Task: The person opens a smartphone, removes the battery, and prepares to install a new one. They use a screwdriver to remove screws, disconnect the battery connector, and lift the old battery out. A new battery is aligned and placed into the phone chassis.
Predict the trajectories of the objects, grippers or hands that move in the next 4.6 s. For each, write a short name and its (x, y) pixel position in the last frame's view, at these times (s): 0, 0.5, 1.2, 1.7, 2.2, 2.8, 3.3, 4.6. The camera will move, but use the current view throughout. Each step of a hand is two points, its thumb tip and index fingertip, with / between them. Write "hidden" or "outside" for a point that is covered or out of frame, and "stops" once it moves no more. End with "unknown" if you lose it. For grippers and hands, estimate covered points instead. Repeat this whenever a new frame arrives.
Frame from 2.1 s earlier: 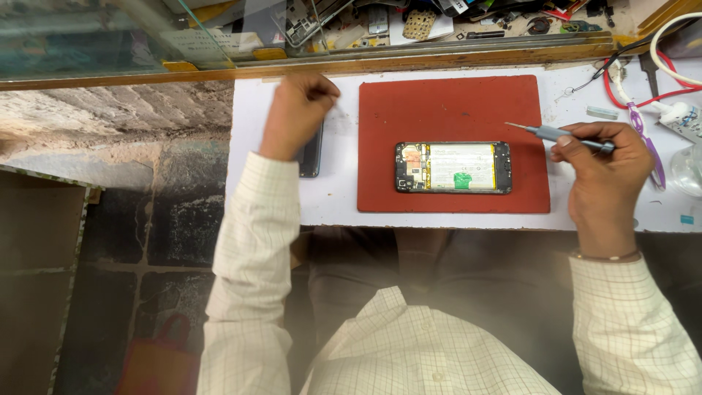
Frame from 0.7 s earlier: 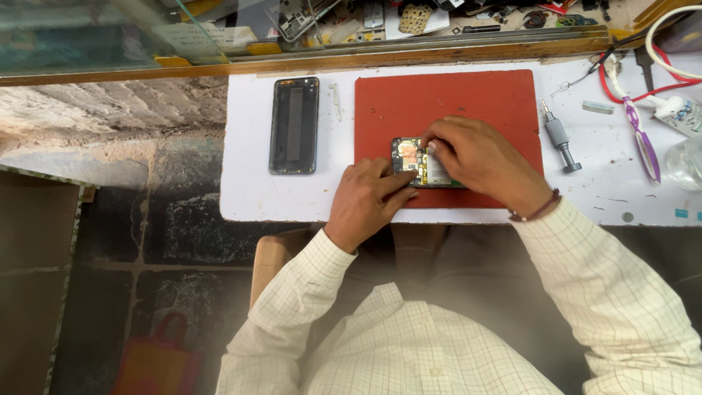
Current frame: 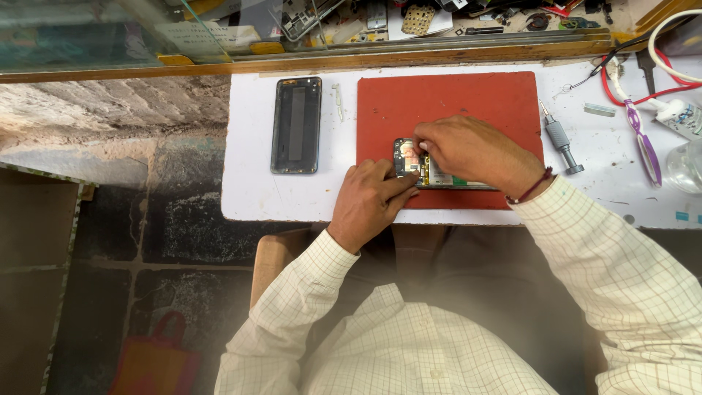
opened smartphone chassis: (448, 166) (448, 166) (448, 166) (451, 165) (443, 140) (451, 121) (461, 121) (461, 120)
silver phone battery with green tab: (445, 173) (445, 173) (445, 173) (458, 163) (451, 144) (457, 129) (466, 129) (468, 125)
left hand: (417, 193)/(416, 178) (417, 194)/(416, 177) (415, 193)/(417, 177) (415, 193)/(416, 176) (412, 161)/(387, 119) (440, 144)/(456, 101) (439, 167)/(474, 108) (433, 124)/(453, 115)
right hand: (429, 145)/(425, 147) (443, 133)/(439, 134) (461, 190)/(468, 172) (458, 190)/(465, 171) (462, 160)/(469, 156) (459, 131)/(460, 130) (468, 137)/(467, 127) (450, 133)/(436, 138)

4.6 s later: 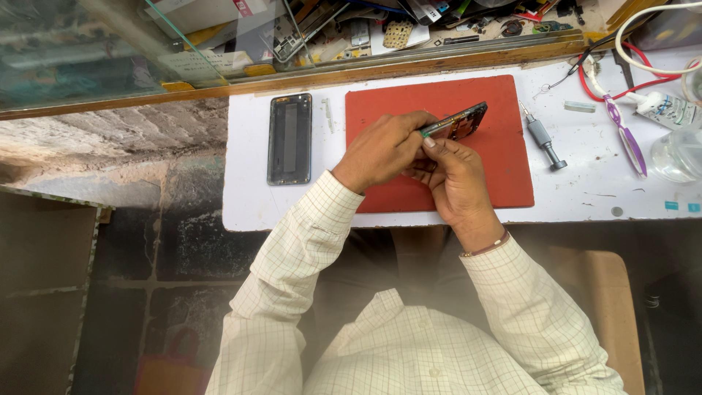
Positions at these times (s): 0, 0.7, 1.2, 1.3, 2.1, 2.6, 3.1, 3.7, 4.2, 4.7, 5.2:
opened smartphone chassis: (441, 127) (441, 128) (441, 129) (440, 128) (441, 128) (442, 128) (442, 128) (413, 112) (403, 138) stops
silver phone battery with green tab: (435, 132) (438, 131) (438, 132) (438, 131) (438, 130) (437, 138) (437, 140) (403, 180) (447, 160) (447, 146) (448, 155)
left hand: (414, 133)/(434, 123) (432, 122)/(426, 142) (429, 133)/(425, 133) (429, 135)/(423, 133) (428, 131)/(423, 129) (431, 124)/(422, 123) (429, 125)/(423, 124) (392, 96)/(393, 102) (407, 128)/(403, 120) (426, 158)/(424, 142) (428, 158)/(420, 140)
right hand: (433, 140)/(420, 146) (432, 136)/(417, 144) (430, 142)/(421, 151) (430, 140)/(421, 152) (431, 139)/(421, 148) (432, 144)/(423, 152) (431, 149)/(422, 158) (422, 197)/(414, 201) (469, 164)/(490, 146) (450, 162)/(462, 137) (451, 157)/(467, 139)

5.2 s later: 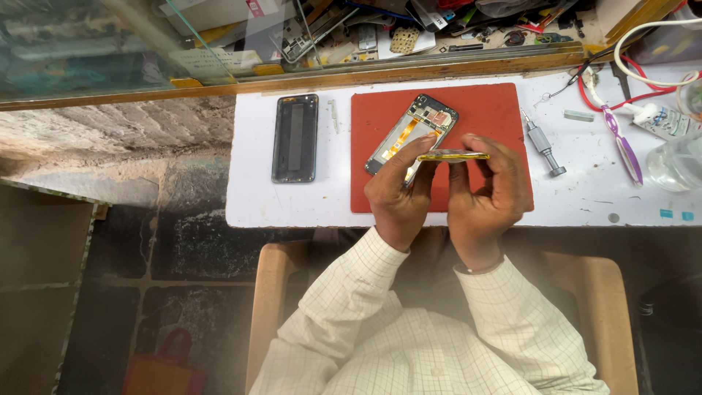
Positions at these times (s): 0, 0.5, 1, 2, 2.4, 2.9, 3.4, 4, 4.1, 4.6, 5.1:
opened smartphone chassis: (412, 136) (412, 136) (412, 136) (412, 136) (412, 136) (412, 136) (412, 136) (412, 136) (412, 136) (421, 153) (458, 133)
silver phone battery with green tab: (452, 156) (450, 164) (446, 163) (431, 138) (438, 154) (371, 145) (248, 144) (247, 150) stops
left hand: (432, 159)/(425, 140) (437, 163)/(429, 141) (421, 152)/(434, 159) (410, 147)/(429, 133) (415, 150)/(431, 152) (349, 136)/(358, 144) (232, 131)/(236, 138) (327, 157)/(305, 138) (386, 183)/(343, 145) (430, 180)/(385, 153) (432, 155)/(404, 120)
right hand: (455, 157)/(472, 139) (459, 163)/(475, 162) (470, 165)/(456, 152) (460, 161)/(464, 145) (458, 152)/(455, 143) (449, 164)/(442, 149) (466, 165)/(464, 151) (490, 163)/(491, 154) (492, 163)/(494, 155) (479, 166)/(484, 147) (464, 138)/(472, 92)

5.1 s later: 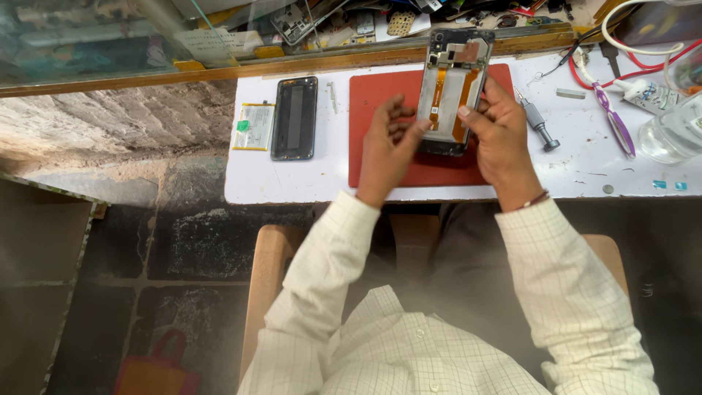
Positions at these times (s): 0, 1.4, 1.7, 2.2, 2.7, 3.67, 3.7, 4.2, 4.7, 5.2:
opened smartphone chassis: (452, 92) (437, 93) (438, 91) (429, 93) (437, 94) (442, 94) (442, 94) (442, 96) (425, 87) (419, 102)
left hand: (428, 127)/(402, 97) (415, 94)/(417, 88) (415, 94)/(416, 87) (422, 98)/(414, 88) (433, 108)/(421, 95) (434, 107)/(426, 91) (434, 107)/(426, 91) (433, 109)/(427, 88) (416, 93)/(407, 76) (410, 91)/(410, 81)
right hand: (458, 109)/(465, 68) (466, 102)/(463, 77) (466, 100)/(464, 76) (458, 103)/(460, 76) (448, 86)/(439, 78) (450, 80)/(458, 69) (446, 79)/(459, 67) (437, 72)/(459, 68) (452, 90)/(458, 68) (444, 127)/(439, 103)

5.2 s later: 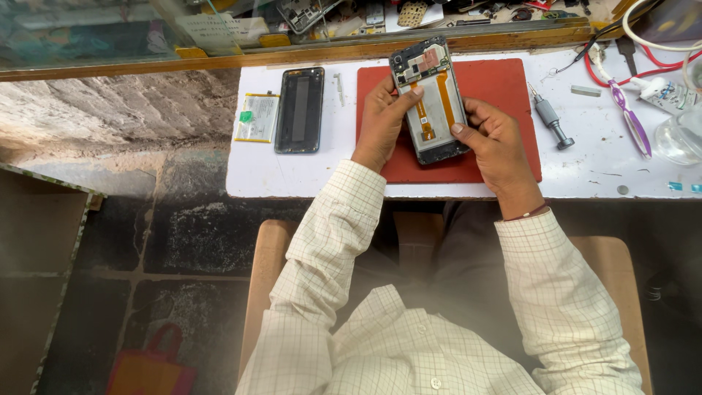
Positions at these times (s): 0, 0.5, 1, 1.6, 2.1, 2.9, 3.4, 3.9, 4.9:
opened smartphone chassis: (430, 101) (430, 104) (439, 113) (434, 110) (438, 121) stops
silver phone battery with green tab: (257, 117) (257, 117) (257, 117) (256, 112) (396, 81) (444, 81) stops
left hand: (419, 89)/(420, 79) (414, 88)/(418, 82) (406, 98)/(391, 80) (275, 118)/(229, 114) (385, 81)/(379, 65) (426, 75)/(421, 72) stops
right hand: (454, 127)/(450, 102) (455, 130)/(447, 104) (472, 107)/(468, 93) (464, 99)/(466, 84) (442, 103)/(441, 80) (461, 71)/(460, 71) stops

